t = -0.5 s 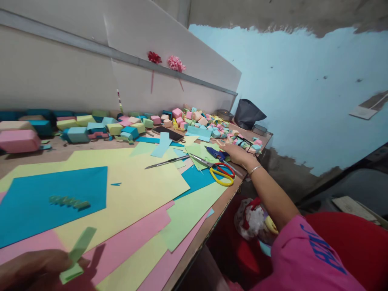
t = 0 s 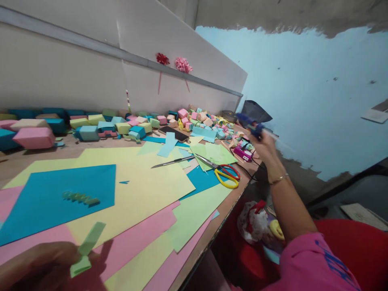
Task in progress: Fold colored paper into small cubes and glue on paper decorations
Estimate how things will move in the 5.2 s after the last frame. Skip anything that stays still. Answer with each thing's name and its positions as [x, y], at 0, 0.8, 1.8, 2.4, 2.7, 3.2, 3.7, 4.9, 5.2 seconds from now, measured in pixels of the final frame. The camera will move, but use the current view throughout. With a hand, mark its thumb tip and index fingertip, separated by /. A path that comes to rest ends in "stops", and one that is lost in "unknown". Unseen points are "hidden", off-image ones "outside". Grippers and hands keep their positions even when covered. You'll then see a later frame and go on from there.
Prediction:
light green paper strip: hidden [68, 269] [78, 279] [83, 281] [84, 282] [83, 283] [81, 283] [95, 281] [98, 279]
blue hot glue gun: [251, 125] [154, 256] [153, 262] [154, 265] [156, 264] [155, 263] [157, 266] [126, 220] [125, 222]
right hand: [249, 135]/[246, 131] [157, 273]/[154, 266] [168, 262]/[168, 272] [172, 265]/[169, 274] [174, 263]/[171, 273] [174, 261]/[171, 274] [174, 265]/[169, 275] outside/[105, 261] [90, 290]/[106, 260]

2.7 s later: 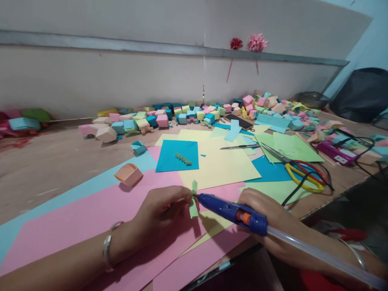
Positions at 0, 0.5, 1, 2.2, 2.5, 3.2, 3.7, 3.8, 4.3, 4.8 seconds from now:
light green paper strip: [194, 200] [194, 200] [193, 200] [203, 201] [202, 201] [199, 201] [201, 203] [202, 203] [195, 192] [194, 190]
blue hot glue gun: [233, 213] [232, 212] [233, 214] [217, 174] [214, 176] [214, 179] [216, 175] [215, 175] [231, 178] [246, 213]
left hand: [184, 199]/[187, 209] [184, 199]/[187, 209] [182, 199]/[186, 210] [197, 214]/[193, 212] [199, 209]/[200, 216] [198, 207]/[200, 214] [197, 211]/[203, 207] [195, 213]/[201, 207] [190, 201]/[185, 205] [188, 196]/[186, 202]
right hand: [247, 220]/[245, 225] [247, 218]/[245, 225] [247, 221]/[243, 225] [203, 205]/[207, 193] [201, 205]/[206, 193] [202, 206]/[205, 192] [203, 196]/[209, 198] [203, 197]/[210, 198] [218, 196]/[229, 194] [241, 212]/[253, 218]

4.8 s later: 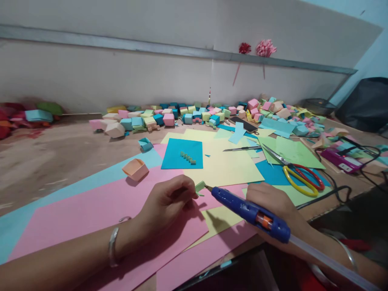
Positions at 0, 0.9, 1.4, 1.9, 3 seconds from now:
light green paper strip: [199, 188] [201, 193] [203, 195] [204, 196] [208, 203]
blue hot glue gun: [250, 213] [245, 212] [245, 213] [246, 201] [219, 182]
left hand: [193, 193]/[192, 198] [193, 208]/[184, 212] [194, 210]/[185, 216] [194, 207]/[193, 211] [198, 213]/[197, 214]
right hand: [245, 211]/[257, 218] [240, 217]/[255, 218] [242, 217]/[256, 219] [242, 209]/[253, 211] [206, 207]/[212, 197]

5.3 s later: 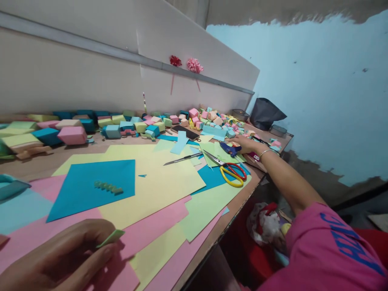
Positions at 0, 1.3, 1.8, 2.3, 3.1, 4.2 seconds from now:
light green paper strip: hidden [112, 241] [110, 241] [103, 234] [104, 240] [98, 239]
scissors with yellow and red handles: [223, 167] [206, 142] [209, 127] [208, 129] [206, 134] [206, 134]
right hand: [239, 151]/[229, 144] [208, 145]/[211, 146] [207, 128]/[211, 125] [179, 130]/[181, 131] [114, 230]/[116, 233] [105, 232]/[102, 232]

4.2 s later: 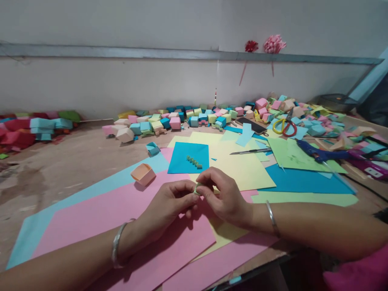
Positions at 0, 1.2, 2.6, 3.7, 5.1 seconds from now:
left hand: [203, 195]/[202, 199] [199, 197]/[199, 204] [195, 193]/[196, 196] [196, 194]/[197, 199] [198, 197]/[201, 203]
right hand: [201, 187]/[200, 187] [207, 197]/[203, 204] [209, 181]/[201, 181] [206, 183]/[204, 182] [204, 196]/[200, 196]

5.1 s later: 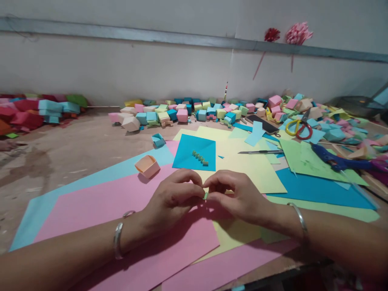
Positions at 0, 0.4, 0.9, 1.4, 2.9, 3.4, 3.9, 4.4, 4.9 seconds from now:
light green paper strip: [206, 194] [208, 207] [206, 205] hidden [202, 182] [200, 179] [195, 172] [197, 177] [198, 179]
blue hot glue gun: [335, 161] [335, 161] [335, 161] hidden [345, 157] [338, 167] [326, 185] [255, 212] [248, 214]
left hand: [204, 196]/[208, 202] [210, 207]/[209, 212] [204, 212]/[205, 216] outside [204, 185]/[203, 189] [201, 187]/[204, 174] [194, 178]/[198, 170] [191, 182]/[201, 174] [192, 184]/[201, 180]
right hand: [211, 196]/[207, 195] [212, 207]/[216, 216] [215, 187]/[213, 191] outside/[20, 286] [384, 166]/[375, 160] unknown

